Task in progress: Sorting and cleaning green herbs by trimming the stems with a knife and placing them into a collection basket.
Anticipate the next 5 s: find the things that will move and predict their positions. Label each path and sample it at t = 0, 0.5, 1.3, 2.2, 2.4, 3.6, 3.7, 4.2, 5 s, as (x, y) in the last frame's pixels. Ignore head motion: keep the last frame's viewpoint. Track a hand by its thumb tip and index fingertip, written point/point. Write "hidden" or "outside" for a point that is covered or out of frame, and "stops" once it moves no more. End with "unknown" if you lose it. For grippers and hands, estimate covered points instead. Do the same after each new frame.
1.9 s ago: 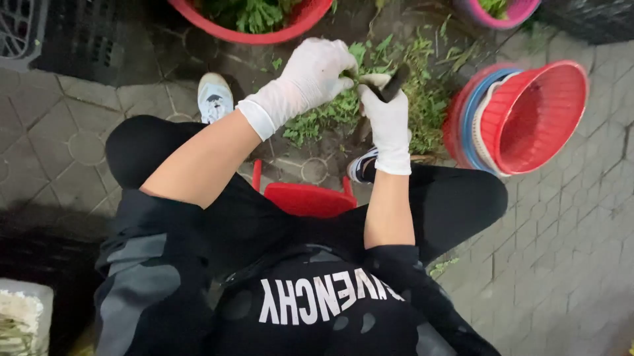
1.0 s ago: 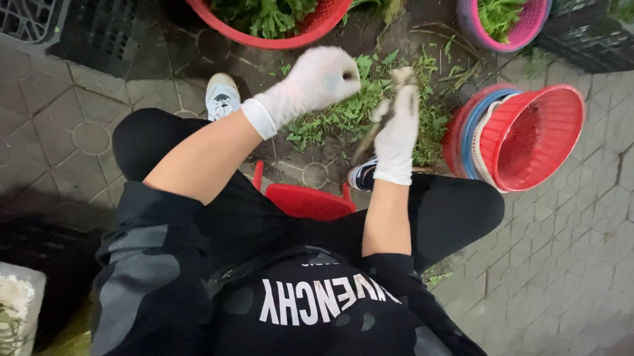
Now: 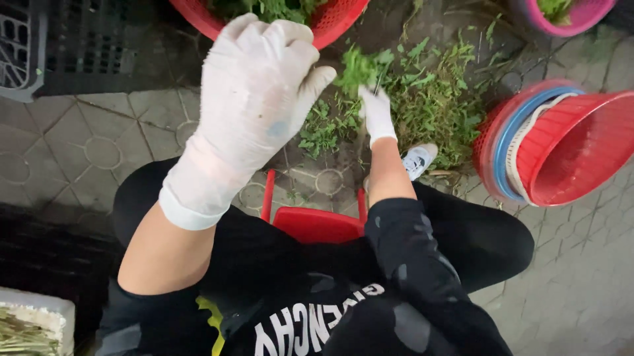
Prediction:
small knife: (376, 87) (377, 118) (374, 151) hidden hidden hidden hidden hidden (406, 113)
green herb sprig: (361, 71) (358, 92) (367, 108) hidden hidden hidden hidden hidden hidden
green herb sprig: hidden hidden hidden (356, 72) (356, 72) (349, 85) (351, 80) (352, 78) (369, 83)
left hand: (333, 58)/(301, 59) (350, 108)/(337, 80) (368, 133)/(372, 121) unknown
right hand: (362, 81)/(367, 79) (382, 91)/(374, 100) (381, 122)/(384, 99) (384, 106)/(387, 105) (367, 104)/(368, 98) (361, 115)/(364, 109) (359, 114)/(362, 112) (357, 111)/(353, 101) (386, 106)/(396, 93)

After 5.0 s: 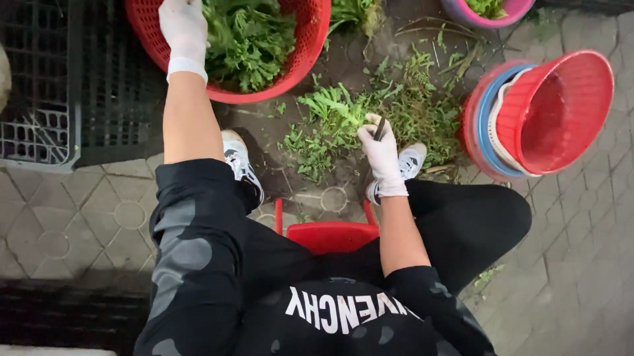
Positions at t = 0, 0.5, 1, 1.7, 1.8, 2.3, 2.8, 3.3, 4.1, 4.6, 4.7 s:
small knife: (379, 131) (385, 133) (380, 152) (353, 159) (352, 160) (358, 168) (356, 148) (354, 125) (346, 142) (361, 149) (357, 157)
green herb sprig: (339, 113) (344, 122) (351, 143) (342, 151) (345, 153) (251, 79) hidden hidden hidden hidden hidden
green herb sprig: hidden hidden hidden hidden hidden (321, 109) (325, 110) (326, 111) (339, 121) (305, 95) (271, 59)
left hand: (191, 5)/(197, 10) (234, 39)/(232, 53) (345, 144)/(336, 125) (342, 132)/(339, 129) (346, 135)/(342, 133) (227, 64)/(203, 50) (240, 107)/(212, 72) (293, 106)/(273, 89) (331, 120)/(327, 121) (296, 95)/(289, 102) (253, 67)/(221, 35)
right hand: (361, 128)/(367, 116) (370, 125)/(370, 117) (368, 131)/(370, 126) (354, 130)/(356, 117) (363, 124)/(361, 121) (377, 136)/(377, 135) (322, 129)/(327, 127) (336, 118)/(337, 125) (348, 124)/(354, 102) (396, 116)/(390, 110) (375, 123)/(377, 123)

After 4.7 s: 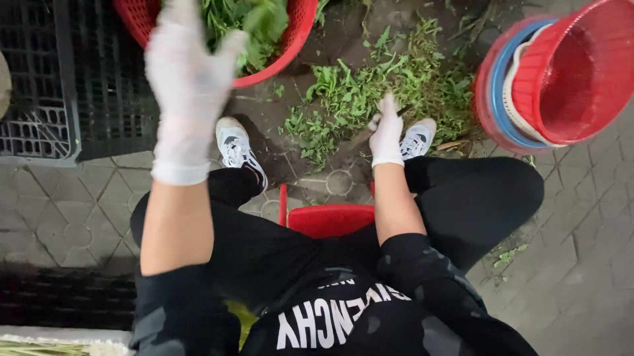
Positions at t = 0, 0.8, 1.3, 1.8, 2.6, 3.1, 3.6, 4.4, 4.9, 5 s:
small knife: (369, 132) (344, 96) (384, 84) (353, 121) (354, 122) (353, 126) (372, 131) (378, 70) (382, 36) (367, 24)
green herb sprig: (335, 87) (327, 88) (337, 86) (333, 100) (340, 103) (337, 108) hidden hidden hidden hidden
pile of herb trimmings: (317, 127) (317, 127) (317, 127) (317, 127) (317, 127) (317, 127) (317, 127) (398, 82) (417, 73) (417, 73)
left hand: (245, 34)/outside (249, 63)/(220, 36) (336, 97)/(327, 47) (336, 99)/(334, 82) (337, 102)/(335, 90) (337, 105)/(336, 95) unknown
right hand: (385, 94)/(389, 95) (339, 99)/(339, 100) (355, 83)/(356, 80) (362, 93)/(350, 72) (355, 93)/(351, 94) (354, 92)/(355, 100) (395, 97)/(378, 102) (389, 110)/(391, 108) outside outside

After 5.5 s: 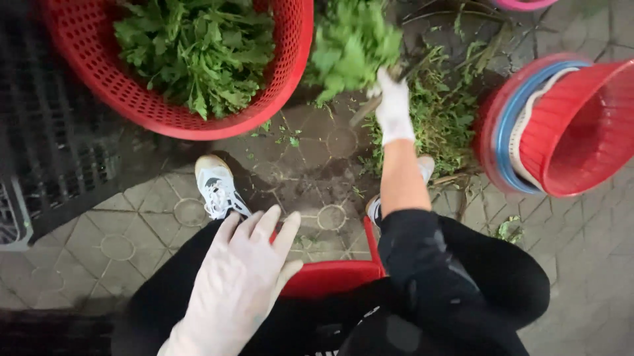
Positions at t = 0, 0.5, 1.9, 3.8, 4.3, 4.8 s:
small knife: (376, 101) (371, 152) (351, 180) (355, 180) (306, 169) (325, 169)
bunch of rooted herbs: (352, 49) (303, 191) stops
green herb sprig: hidden (305, 194) (316, 203) hidden hidden hidden
green herb sprig: hidden hidden hidden (277, 187) (278, 164) (284, 178)
left hand: (301, 263)/(293, 214) (276, 221)/(258, 185) (325, 194)/(303, 175) unknown
right hand: (377, 68)/(386, 73) (352, 149)/(358, 140) (326, 173)/(329, 174) (383, 150)/(359, 135) (304, 173)/(300, 155) (308, 166)/(305, 161)

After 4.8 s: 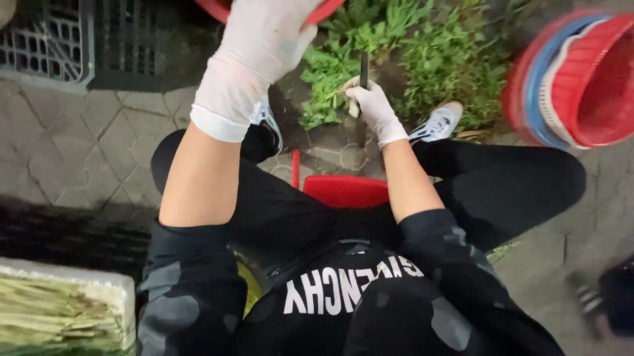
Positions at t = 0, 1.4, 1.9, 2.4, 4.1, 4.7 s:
small knife: (363, 97) (405, 109) (348, 124) hidden hidden (374, 98)
green herb sprig: (327, 91) (338, 31) hidden hidden hidden hidden
green herb sprig: hidden (336, 122) (325, 109) (335, 91) outside hidden
left hand: (311, 33)/(320, 5) (337, 23)/outside unknown
right hand: (348, 91)/(345, 88) (423, 75)/(410, 78) (341, 134)/(351, 121) (363, 100)/(365, 107) (396, 92)/(402, 89) (390, 59)/(391, 63)

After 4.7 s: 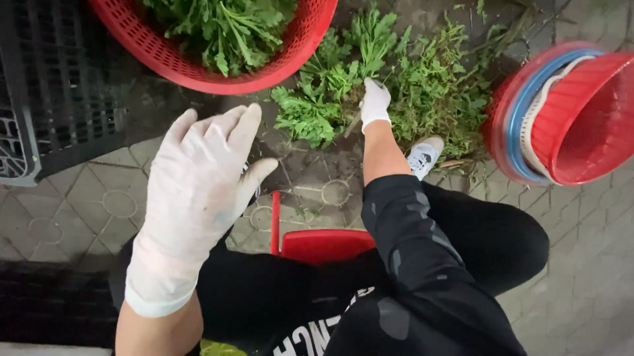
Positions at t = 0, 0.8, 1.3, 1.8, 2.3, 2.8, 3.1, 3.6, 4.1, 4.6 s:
small knife: (355, 121) (406, 155) (365, 166) (356, 145) (350, 132) (398, 113) (413, 159) (371, 179) (408, 156) (388, 166)
green herb sprig: (374, 47) (368, 75) (357, 89) (246, 15) hidden hidden hidden hidden hidden hidden
green herb sprig: hidden hidden hidden (360, 57) (348, 64) (348, 83) (365, 117) (331, 105) (351, 115) (360, 125)
left hand: (273, 163)/(254, 111) (357, 103)/(348, 101) (349, 126)/(346, 123) unknown
right hand: (369, 80)/(370, 84) (408, 127)/(390, 133) (380, 119)/(372, 107) (380, 119)/(379, 118) (351, 88)/(357, 88) (377, 107)/(377, 94) (420, 125)/(398, 127) (394, 141)/(368, 115) (405, 121)/(407, 121) (392, 137)/(380, 129)

